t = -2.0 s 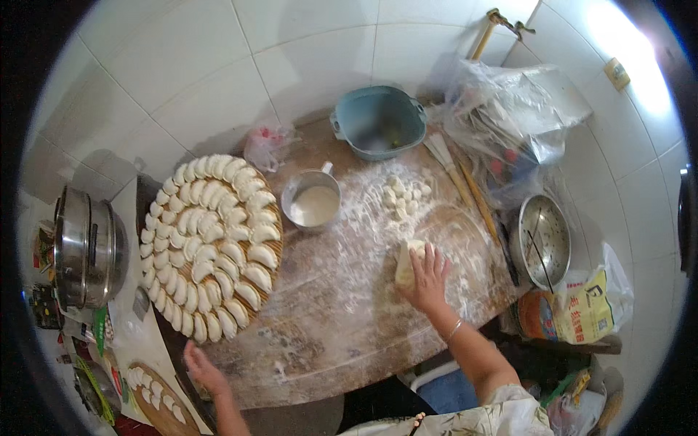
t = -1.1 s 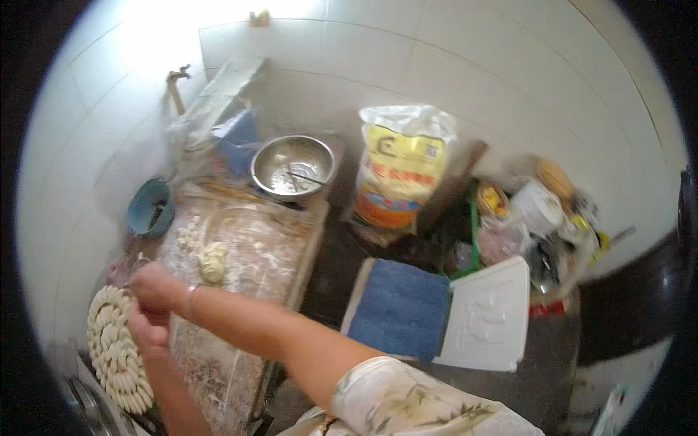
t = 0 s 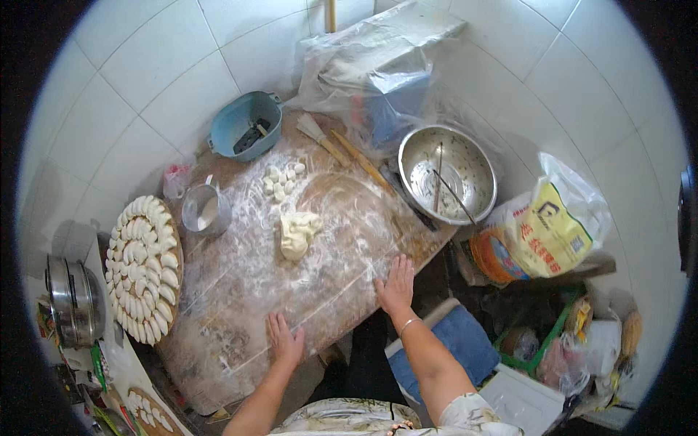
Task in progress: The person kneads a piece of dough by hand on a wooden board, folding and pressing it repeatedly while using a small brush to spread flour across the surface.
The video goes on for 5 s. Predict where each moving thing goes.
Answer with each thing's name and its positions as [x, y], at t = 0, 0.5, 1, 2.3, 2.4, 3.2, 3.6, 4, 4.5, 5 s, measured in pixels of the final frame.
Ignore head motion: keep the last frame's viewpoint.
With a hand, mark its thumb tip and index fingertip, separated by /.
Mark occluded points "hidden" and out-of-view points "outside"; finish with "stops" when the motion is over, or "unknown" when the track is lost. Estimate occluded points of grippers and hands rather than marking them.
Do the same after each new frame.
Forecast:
large lump of dough: [297, 233] [297, 233] [288, 192] [270, 202] [271, 192] [267, 200] [270, 165] [294, 182] [305, 203] [274, 219]
bunch of small dough pieces: [282, 180] [282, 180] [282, 180] [364, 219] [343, 228] [312, 216] [305, 196] [298, 203] [308, 218] [293, 245]
left hand: [302, 332]/[279, 313] [297, 295]/[272, 285] [325, 264]/[290, 245] [316, 228]/[299, 214] [309, 214]/[291, 201] [296, 248]/[288, 245] [297, 230]/[278, 229] [288, 229]/[276, 222] [297, 227]/[294, 220] [313, 290]/[315, 277]
right hand: [375, 279]/[398, 258] [353, 207]/[364, 185] [334, 210]/[331, 193] [363, 213]/[363, 215] [341, 234]/[340, 224] [301, 245]/[293, 221] [278, 213]/[279, 193] [311, 210]/[314, 201] [313, 250]/[314, 246] [301, 249]/[297, 236]

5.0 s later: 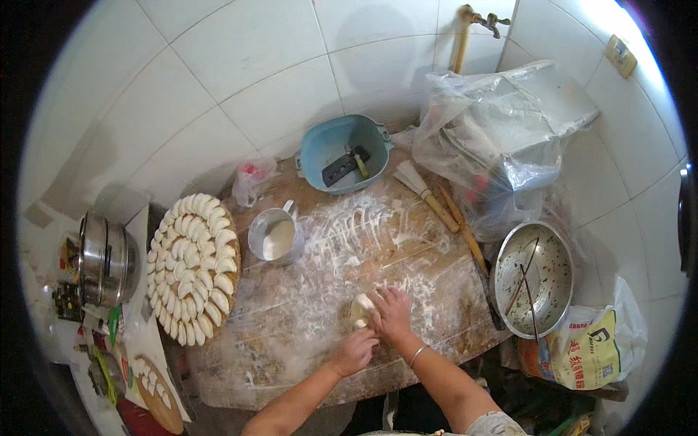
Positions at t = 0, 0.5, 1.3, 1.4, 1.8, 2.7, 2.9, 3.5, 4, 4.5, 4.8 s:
large lump of dough: [364, 314] [367, 306] [365, 328] [362, 327] [362, 309] [362, 298] [360, 285] [378, 339] [379, 339] [384, 330] [373, 336]
left hand: [368, 348]/[375, 337] [388, 278]/[379, 268] [362, 332]/[358, 314] [363, 345]/[355, 325] [365, 304]/[355, 288] [376, 288]/[364, 280] [359, 264]/[351, 264] [369, 297]/[368, 290] [388, 335]/[376, 311] [377, 296]/[366, 281] [403, 348]/[390, 326]
right hand: [371, 309]/[371, 293] [377, 278]/[380, 268] [357, 342]/[357, 322] [357, 351]/[352, 332] [355, 305]/[354, 291] [436, 298]/[426, 301] [418, 284]/[411, 289] [373, 290]/[371, 292] [372, 326]/[378, 313] [382, 296]/[383, 299] [381, 340]/[385, 321]

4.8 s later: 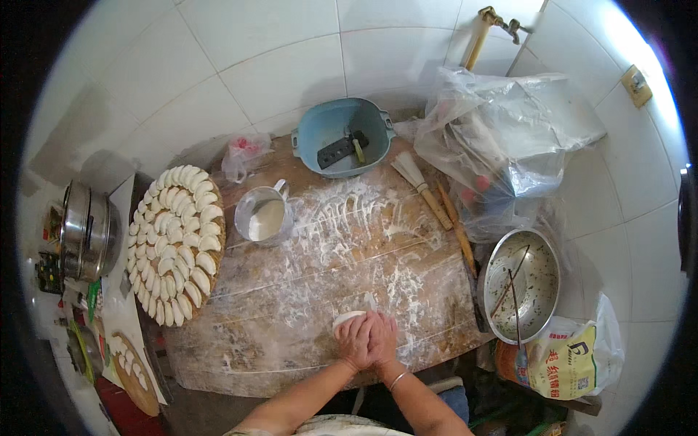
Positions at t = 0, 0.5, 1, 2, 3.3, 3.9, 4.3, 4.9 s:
large lump of dough: [356, 327] [369, 293] [368, 317] [365, 299] [371, 299] [366, 263] [369, 273] [363, 276]
dark kitchen cleaver: [477, 302] [477, 302] [477, 302] [477, 302] [477, 302] [477, 302] [475, 295] [489, 275]
left hand: [385, 341]/[374, 317] [384, 262]/[371, 246] [379, 331]/[367, 304] [355, 266]/[358, 264] [367, 292]/[366, 283] [363, 233]/[361, 225] [356, 272]/[349, 255] [351, 279]/[342, 261]
right hand: [363, 331]/[369, 312] [377, 267]/[379, 257] [358, 316]/[363, 303] [377, 264]/[375, 268] [374, 303]/[376, 287] [391, 259]/[402, 244] [460, 314]/[462, 306] [424, 312]/[441, 288]

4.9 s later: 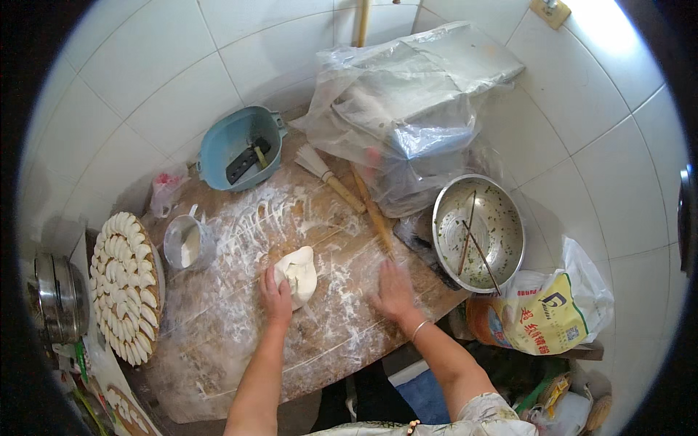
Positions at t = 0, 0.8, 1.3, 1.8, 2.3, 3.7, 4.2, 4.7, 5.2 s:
large lump of dough: [294, 277] [294, 277] [286, 293] [266, 322] [265, 322] [267, 330] [283, 326] stops
small brush with wooden handle: [328, 177] [328, 177] [325, 177] [307, 197] [363, 213] [395, 327] [361, 272] [309, 181] [263, 247]
blue plastic basin: [240, 148] [240, 148] [240, 148] [240, 148] [240, 148] [240, 148] [240, 148] [235, 152] [236, 126]
left hand: [284, 283]/[270, 267] [287, 289]/[271, 273] [282, 309]/[263, 296] [263, 335]/[248, 325] [262, 333]/[246, 323] [266, 325]/[250, 317] [284, 322]/[272, 308] [225, 189]/[226, 194] [227, 170]/[231, 171]
right hand: [365, 299]/[377, 270] [351, 261]/[353, 240] [348, 202]/[348, 192] [333, 222]/[326, 210] [381, 246]/[379, 235] [401, 353]/[405, 340] [375, 299]/[381, 284] [331, 208]/[333, 201] [306, 243]/[287, 235]

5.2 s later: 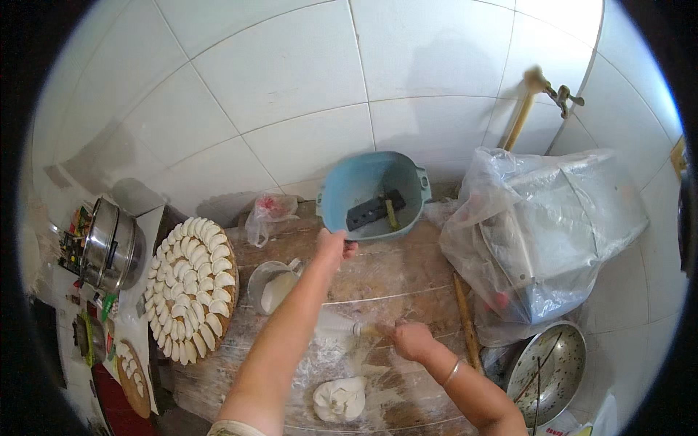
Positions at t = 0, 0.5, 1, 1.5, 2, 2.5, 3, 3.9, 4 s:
small brush with wooden handle: [358, 329] [371, 268] [348, 257] [292, 269] [305, 300] [358, 349] [369, 320] [266, 423] [267, 431]
blue plastic basin: [373, 196] [397, 215] stops
clear measuring cup of flour: [273, 288] [279, 288] [263, 354] [234, 398] [257, 386] [284, 285] stops
left hand: [347, 233]/[350, 235] [279, 312]/[283, 319] [270, 378]/[268, 373] [248, 420]/[245, 415] [261, 408]/[258, 404] [286, 302]/[288, 303] [275, 368]/[279, 365] [244, 435]/[248, 432] [244, 433]/[248, 430]
right hand: [396, 334]/[382, 319] [394, 299]/[391, 282] [374, 280]/[371, 268] [321, 287]/[325, 285] [338, 312]/[335, 307] [403, 349]/[401, 336] [391, 343]/[392, 327] outside outside

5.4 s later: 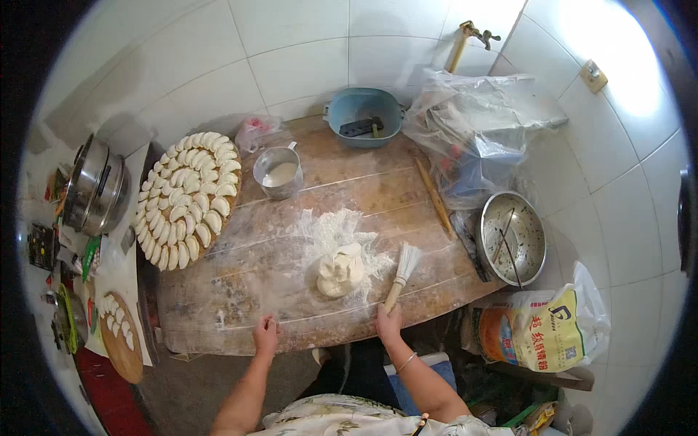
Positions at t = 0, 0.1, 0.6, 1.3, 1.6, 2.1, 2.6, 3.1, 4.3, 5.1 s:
large lump of dough: [340, 271] [340, 271] [340, 271] [340, 271] [343, 269] [327, 267] [330, 241] [332, 237] [330, 248] [337, 282]
small brush with wooden handle: [400, 280] [407, 283] [392, 225] [385, 186] [396, 179] stops
left hand: [273, 319]/[274, 315] [283, 315]/[284, 309] [272, 281]/[258, 271] [294, 295]/[274, 287] [339, 287]/[316, 270] [330, 278]/[327, 261] [333, 241]/[325, 225] [330, 222]/[328, 218] [330, 243]/[317, 230] [329, 269]/[335, 267]
right hand: [382, 305]/[386, 308] [384, 306]/[388, 310] [392, 262]/[397, 257] [415, 204]/[403, 189] [388, 230]/[384, 216] [337, 256]/[337, 252] [335, 244]/[339, 232] [331, 218]/[334, 221] [320, 244]/[319, 226] [340, 267]/[343, 259]

